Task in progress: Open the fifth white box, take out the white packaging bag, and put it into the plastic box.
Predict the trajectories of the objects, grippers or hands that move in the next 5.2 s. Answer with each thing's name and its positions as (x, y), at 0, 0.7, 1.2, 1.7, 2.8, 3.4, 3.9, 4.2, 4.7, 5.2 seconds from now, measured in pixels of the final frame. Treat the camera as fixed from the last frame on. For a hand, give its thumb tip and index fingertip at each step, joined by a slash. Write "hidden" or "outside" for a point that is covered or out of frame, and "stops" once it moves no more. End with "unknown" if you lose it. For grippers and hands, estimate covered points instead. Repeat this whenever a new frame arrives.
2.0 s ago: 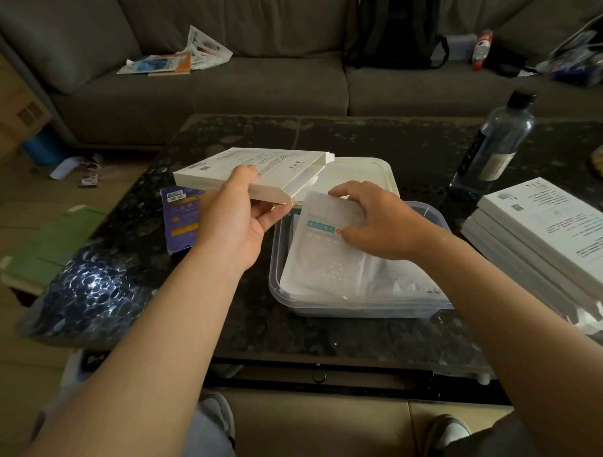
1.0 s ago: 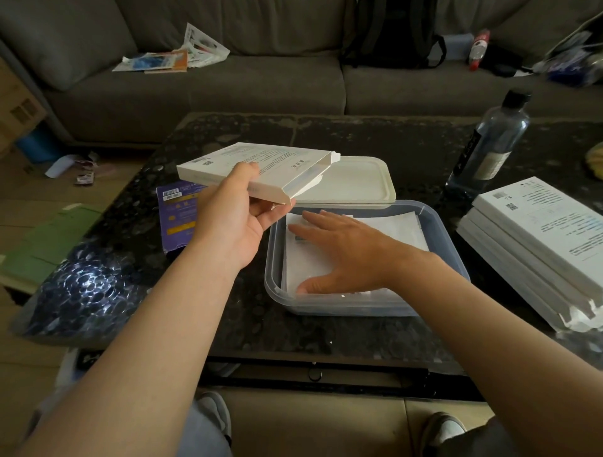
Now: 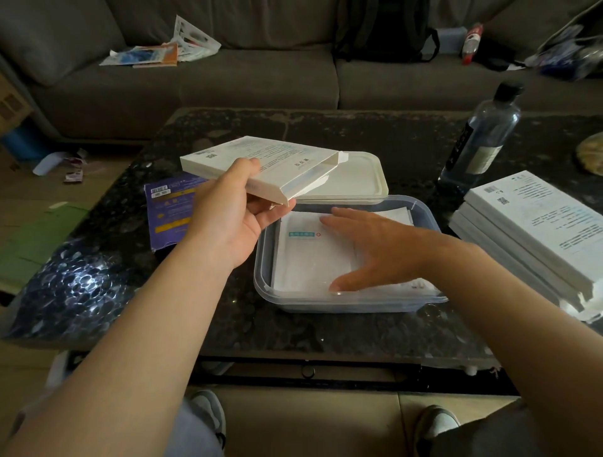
white cardboard box: (263, 161) (270, 164) (263, 162) (264, 163) (262, 163) (262, 163) (259, 164) (264, 164) (275, 170) (281, 172)
left hand: (259, 159)/(252, 159) (268, 163)/(260, 160) (259, 162)/(253, 160) (261, 163)/(254, 161) (259, 162)/(252, 160) (257, 163)/(249, 158) (255, 164)/(249, 162) (258, 164)/(251, 160) (271, 168)/(262, 163) (269, 165)/(276, 165)
right hand: (328, 285)/(320, 216) (320, 286)/(306, 221) (300, 286)/(285, 226) (309, 282)/(298, 216) (333, 286)/(320, 220) (306, 281)/(301, 213) (289, 286)/(278, 228) (309, 281)/(301, 212) (323, 285)/(314, 220) (331, 203)/(328, 178)

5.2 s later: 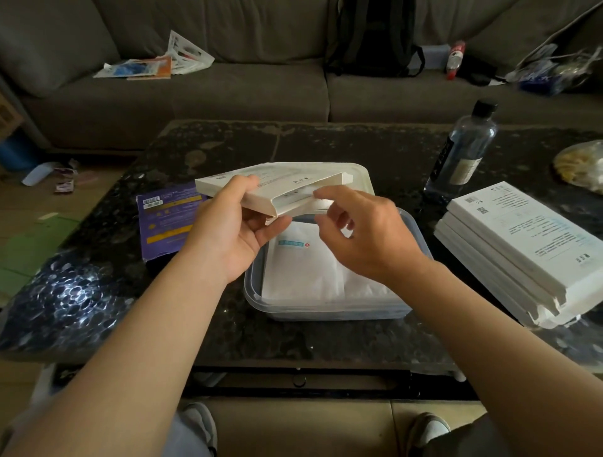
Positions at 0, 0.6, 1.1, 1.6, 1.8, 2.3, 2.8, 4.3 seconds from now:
white cardboard box: (271, 184) (268, 192) (252, 187) (247, 178) (249, 177) (253, 177) (261, 180) (408, 186)
white sachet with teal label: hidden (302, 208) (348, 162) (367, 226) (362, 253) (367, 262) (367, 262) (376, 264)
left hand: (259, 177)/(266, 177) (266, 184)/(276, 185) (249, 176)/(257, 180) (247, 176)/(240, 173) (250, 177)/(243, 173) (252, 176)/(243, 171) (259, 180)/(250, 173) (410, 181)/(417, 181)
right hand: (319, 213)/(316, 189) (320, 212)/(320, 206) (369, 161)/(369, 164) (382, 188)/(374, 178) (362, 219)/(359, 191) (324, 281)/(324, 231) (335, 286)/(333, 224) (488, 178)/(477, 176)

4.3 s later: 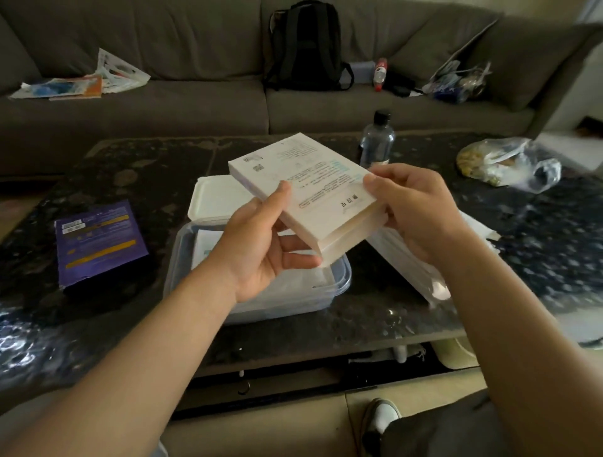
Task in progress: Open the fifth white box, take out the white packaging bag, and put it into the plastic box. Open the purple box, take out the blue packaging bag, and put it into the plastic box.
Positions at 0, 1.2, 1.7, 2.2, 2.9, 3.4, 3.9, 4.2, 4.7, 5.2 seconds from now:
white cardboard box: (309, 188) (429, 210) (404, 202) stops
purple box: (98, 243) (98, 243) (98, 243) (98, 243) (78, 243) (94, 210) (161, 179) (193, 184) stops
left hand: (293, 184)/(308, 183) (420, 211)/(400, 219) (355, 185)/(329, 179) (77, 200)/(79, 205) (57, 253)/(56, 258) (79, 213)/(88, 210) (172, 215)/(166, 183) (203, 218)/(195, 188) stops
right hand: (365, 176)/(359, 175) (484, 208)/(472, 224) (436, 156)/(428, 178) (163, 191)/(165, 187) (104, 253)/(112, 251) (132, 190)/(125, 186) (199, 224)/(185, 209) (224, 232)/(210, 222) (225, 224)/(214, 216) (221, 226)/(213, 220)

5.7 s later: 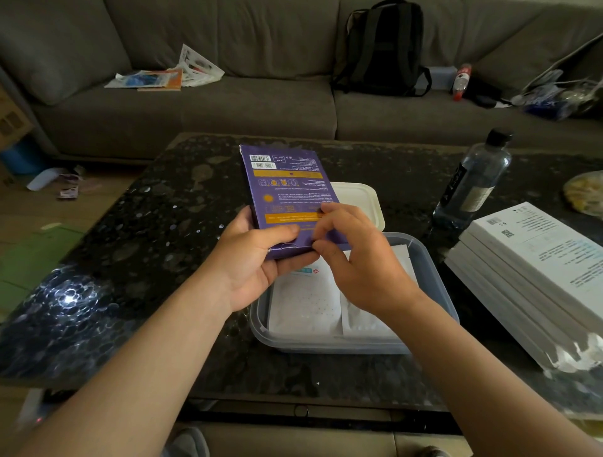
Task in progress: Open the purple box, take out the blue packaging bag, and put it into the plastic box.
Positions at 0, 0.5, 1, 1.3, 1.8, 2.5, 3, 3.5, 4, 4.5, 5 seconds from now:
purple box: (289, 198) (289, 199) (289, 200) (290, 200) (293, 197) (289, 197) (287, 199) (290, 179) (284, 181) (285, 188) (279, 189)
left hand: (299, 228)/(294, 199) (300, 228)/(294, 201) (298, 230)/(292, 203) (298, 230)/(293, 203) (301, 233)/(290, 204) (299, 232)/(289, 204) (298, 230)/(289, 206) (311, 232)/(290, 198) (305, 229)/(291, 191) (306, 223)/(294, 196) (296, 215)/(287, 191)
right hand: (316, 241)/(310, 231) (318, 240)/(312, 236) (315, 246)/(313, 240) (319, 243)/(320, 240) (317, 255)/(316, 243) (316, 252)/(316, 242) (322, 243)/(321, 243) (324, 222)/(318, 254) (335, 236)/(327, 247) (301, 236)/(311, 243) (310, 251)/(311, 223)

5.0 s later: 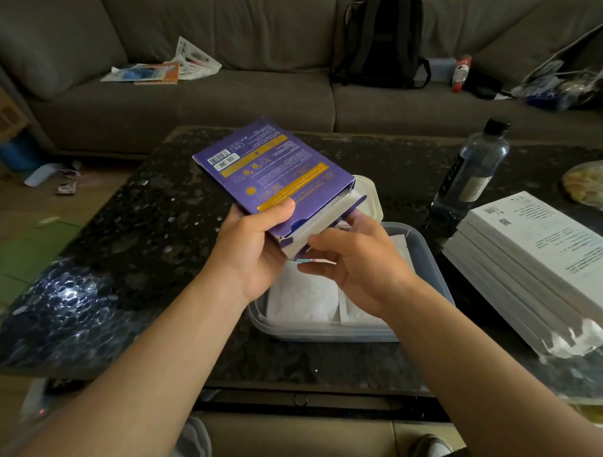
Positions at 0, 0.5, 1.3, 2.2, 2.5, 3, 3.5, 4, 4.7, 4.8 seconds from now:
purple box: (276, 178) (295, 189) (302, 192) (290, 188) (273, 185) (262, 181) (266, 182) (249, 188) stops
left hand: (293, 204)/(285, 181) (283, 192)/(300, 188) (282, 196)/(301, 187) (279, 189)/(289, 183) (270, 187)/(283, 181) (266, 189)/(276, 182) (267, 188)/(283, 189) (228, 183)/(261, 195) (244, 189)/(258, 197) (244, 190)/(259, 196)
right hand: (308, 239)/(309, 213) (330, 216)/(352, 162) (375, 198)/(353, 176) (358, 171)/(338, 166) (287, 218)/(282, 213) (281, 218)/(277, 213) (266, 228)/(270, 230) (268, 226)/(261, 229) (298, 211)/(286, 210) (293, 217)/(280, 213)

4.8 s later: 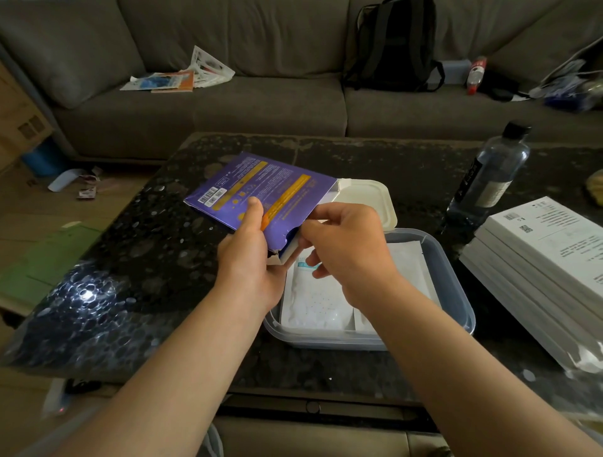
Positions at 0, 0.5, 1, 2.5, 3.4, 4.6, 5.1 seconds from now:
purple box: (262, 195) (266, 198) (266, 200) (219, 195) (237, 194) (257, 196) (262, 198)
blue sachet: hidden (298, 231) (294, 223) (333, 212) (365, 284) (356, 284) (357, 284)
left hand: (258, 196)/(273, 202) (260, 196)/(277, 201) (258, 196)/(273, 201) (238, 191)/(225, 199) (249, 188)/(234, 197) (264, 194)/(254, 196) (267, 195)/(262, 197)
right hand: (307, 224)/(295, 220) (313, 216)/(305, 225) (295, 204)/(305, 216) (354, 214)/(358, 201) (420, 268)/(383, 269) (313, 305)/(306, 251) (313, 303)/(306, 252)

